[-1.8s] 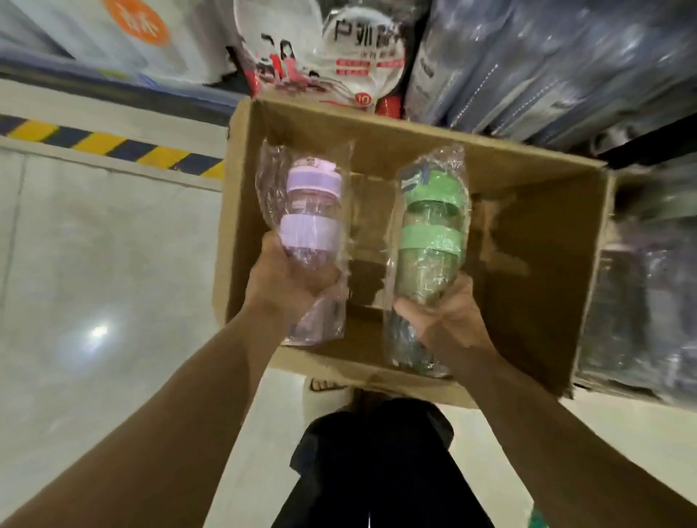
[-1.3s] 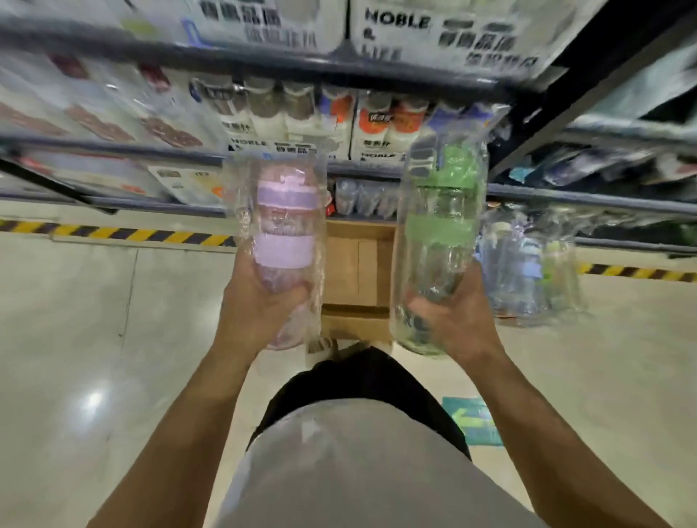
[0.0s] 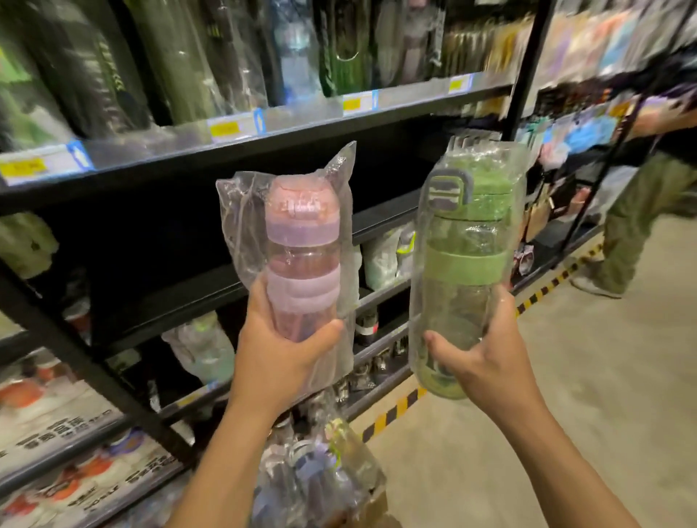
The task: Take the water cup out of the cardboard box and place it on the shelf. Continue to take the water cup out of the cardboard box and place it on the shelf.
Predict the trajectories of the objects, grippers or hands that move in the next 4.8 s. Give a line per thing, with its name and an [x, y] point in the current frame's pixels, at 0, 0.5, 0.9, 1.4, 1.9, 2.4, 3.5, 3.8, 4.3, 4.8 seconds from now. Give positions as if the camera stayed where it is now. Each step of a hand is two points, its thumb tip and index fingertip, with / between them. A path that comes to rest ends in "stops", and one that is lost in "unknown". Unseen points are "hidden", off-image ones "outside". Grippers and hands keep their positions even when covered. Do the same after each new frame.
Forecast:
pink bottle with lilac bands in plastic bag: [303, 278] [394, 87] outside outside [399, 22] [395, 25] [427, 20] hidden hidden hidden
green bottle with grey latch in plastic bag: [464, 272] [491, 87] [501, 11] outside [439, 12] [430, 15] [460, 25] hidden hidden hidden
left hand: [339, 324]/[290, 263] [412, 139]/[379, 103] [439, 39]/[399, 1] [434, 25]/outside [404, 50]/[378, 40] [399, 52]/[376, 55] [381, 190]/[344, 175] [332, 363]/[295, 366] [316, 470]/[283, 475] [290, 471]/[264, 486]
right hand: [423, 334]/[464, 281] [460, 155]/[493, 114] [463, 73]/[489, 40] [441, 28]/outside [414, 50]/[420, 43] [409, 50]/[417, 47] [411, 172]/[409, 144] [378, 296]/[369, 266] [351, 419]/[344, 391] [313, 474]/[325, 450]

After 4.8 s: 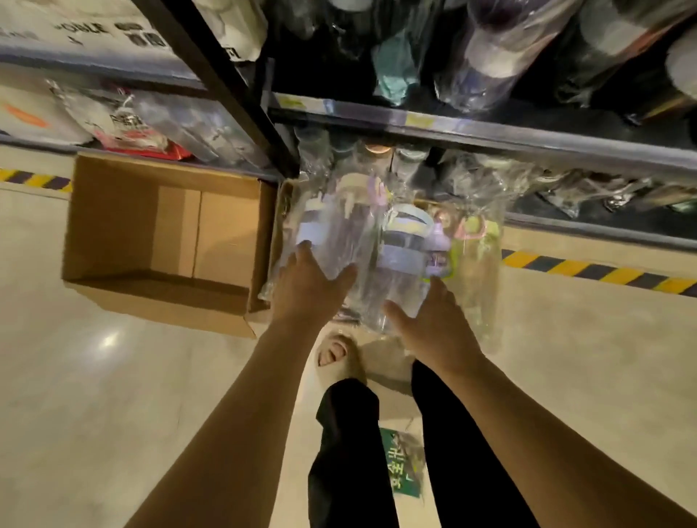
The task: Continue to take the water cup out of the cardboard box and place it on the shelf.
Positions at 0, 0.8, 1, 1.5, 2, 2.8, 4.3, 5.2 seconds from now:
clear bottle with cream lid and purple handle: [348, 234] [344, 229] [329, 227] [289, 231] hidden hidden hidden hidden
left hand: [354, 264]/[308, 241] [357, 246]/[336, 247] [341, 245]/[325, 240] [317, 258]/[298, 229] unknown
right hand: [385, 299]/[428, 275] [374, 266]/[406, 266] [383, 264]/[404, 268] [393, 268]/[402, 256] unknown

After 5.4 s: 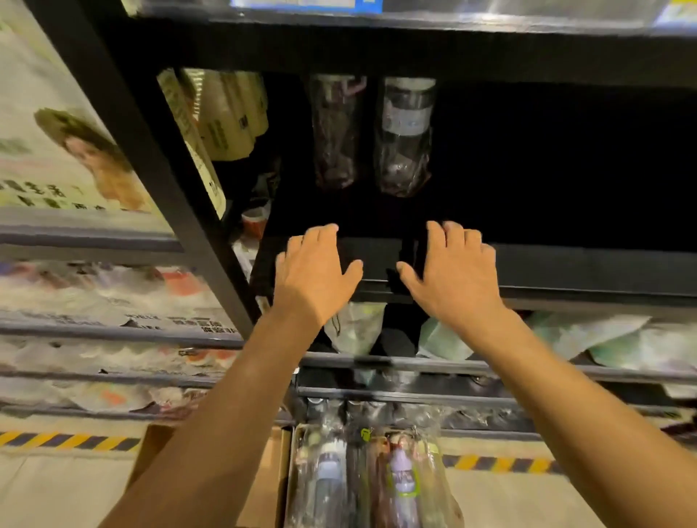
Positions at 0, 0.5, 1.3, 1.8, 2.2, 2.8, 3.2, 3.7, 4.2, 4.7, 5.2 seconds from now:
clear bottle with blue band and blue strap: [329, 479] [329, 479] [329, 479] [330, 488] [328, 492] [338, 448] [359, 375] [467, 257] [492, 193] [478, 170] [467, 170]
light green bottle with pink handle: [433, 481] [433, 481] [433, 481] [430, 490] [439, 495] [468, 471] [542, 398] [634, 263] [570, 205] [539, 184] [529, 182]
left hand: [360, 257]/[332, 226] [345, 462]/[322, 423] [348, 513]/[314, 495] [349, 508]/[321, 492] [345, 519]/[319, 503] [363, 505]/[330, 453] [385, 466]/[347, 371] [511, 315]/[444, 240] [518, 222]/[485, 182] [505, 181]/[458, 146] [489, 173]/[442, 142]
right hand: [399, 263]/[436, 229] [403, 447]/[426, 402] [415, 518]/[446, 499] [416, 511]/[443, 497] [423, 526]/[448, 504] outside/[481, 473] [496, 486]/[554, 392] [581, 308]/[639, 258] [539, 233]/[564, 246] [522, 196]/[554, 165] [512, 181]/[537, 160]

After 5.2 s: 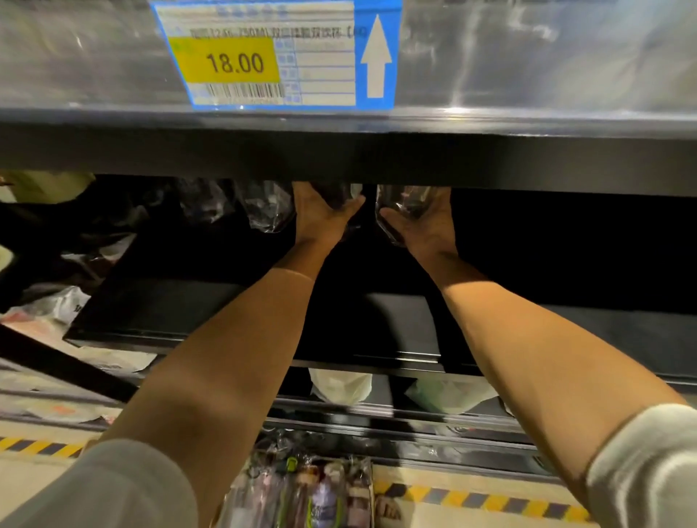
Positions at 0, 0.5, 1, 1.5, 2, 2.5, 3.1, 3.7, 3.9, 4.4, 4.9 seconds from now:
grey CHEER bottle with lime latch: [281, 495] [281, 495] [281, 495] [281, 495] [281, 495] [280, 499] [255, 503] outside [144, 514] [363, 386] [503, 265]
purple bottle with lime green handle: [322, 506] [322, 506] [322, 506] [322, 506] [322, 506] [324, 523] [310, 527] outside outside [591, 446] [657, 271]
left hand: [359, 200]/[309, 166] [353, 218]/[305, 186] [262, 362]/[243, 321] outside/[157, 517] outside outside/[266, 508] outside/[244, 520] outside outside/[135, 509] [388, 475]/[347, 375] [512, 305]/[496, 278]
right hand: [380, 209]/[415, 184] [384, 218]/[447, 187] [331, 362]/[387, 317] outside/[284, 518] outside outside outside/[315, 518] outside outside [506, 436]/[578, 414] [586, 283]/[622, 293]

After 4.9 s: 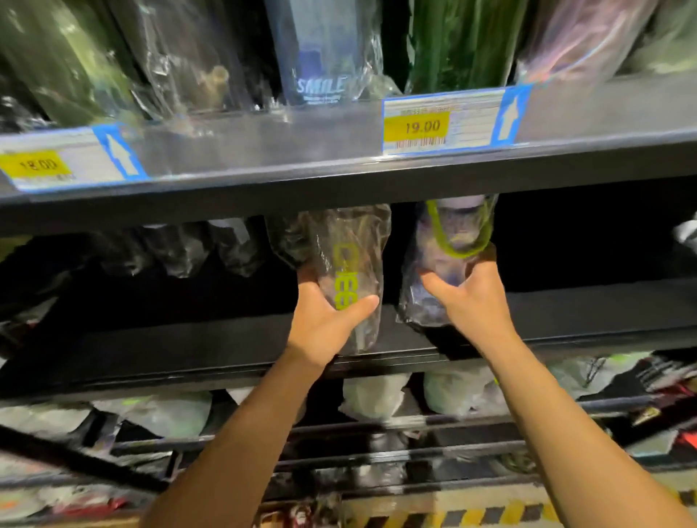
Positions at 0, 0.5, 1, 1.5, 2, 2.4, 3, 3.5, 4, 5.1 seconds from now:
grey CHEER bottle with lime latch: [348, 272] [364, 240] [360, 245] [362, 238] [365, 222] stops
purple bottle with lime green handle: [446, 259] [429, 241] [423, 243] [417, 240] [426, 222] stops
left hand: [369, 303]/[353, 285] [382, 255]/[340, 218] [378, 263]/[341, 238] [377, 246]/[341, 224] [364, 275]/[334, 252] [238, 419]/[223, 376] outside outside outside outside
right hand: [423, 277]/[445, 281] [410, 244]/[441, 218] [408, 259]/[436, 230] [399, 244]/[426, 226] [402, 260]/[443, 238] [286, 423]/[329, 375] outside outside outside outside

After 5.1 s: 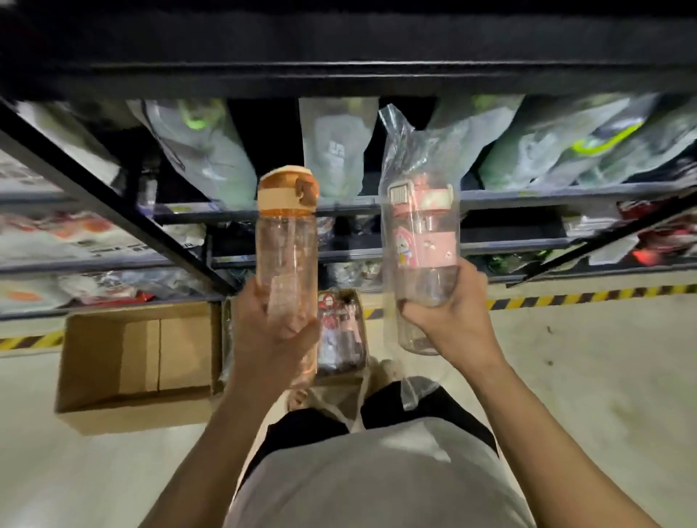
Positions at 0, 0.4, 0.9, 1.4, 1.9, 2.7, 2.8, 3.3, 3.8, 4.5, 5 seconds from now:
orange translucent bottle: [288, 272] [399, 196] outside outside outside outside outside outside outside hidden hidden
pink cartoon bottle in plastic bag: [424, 261] [625, 185] outside outside outside outside outside outside outside hidden hidden
left hand: [323, 321]/[284, 278] [427, 274]/[402, 214] outside outside outside outside outside outside [674, 131]/[596, 153] [262, 388]/[227, 351] [254, 370]/[238, 353]
right hand: [401, 306]/[427, 263] [548, 258]/[592, 180] outside outside outside outside outside outside outside [347, 369]/[368, 320] [291, 362]/[312, 333]

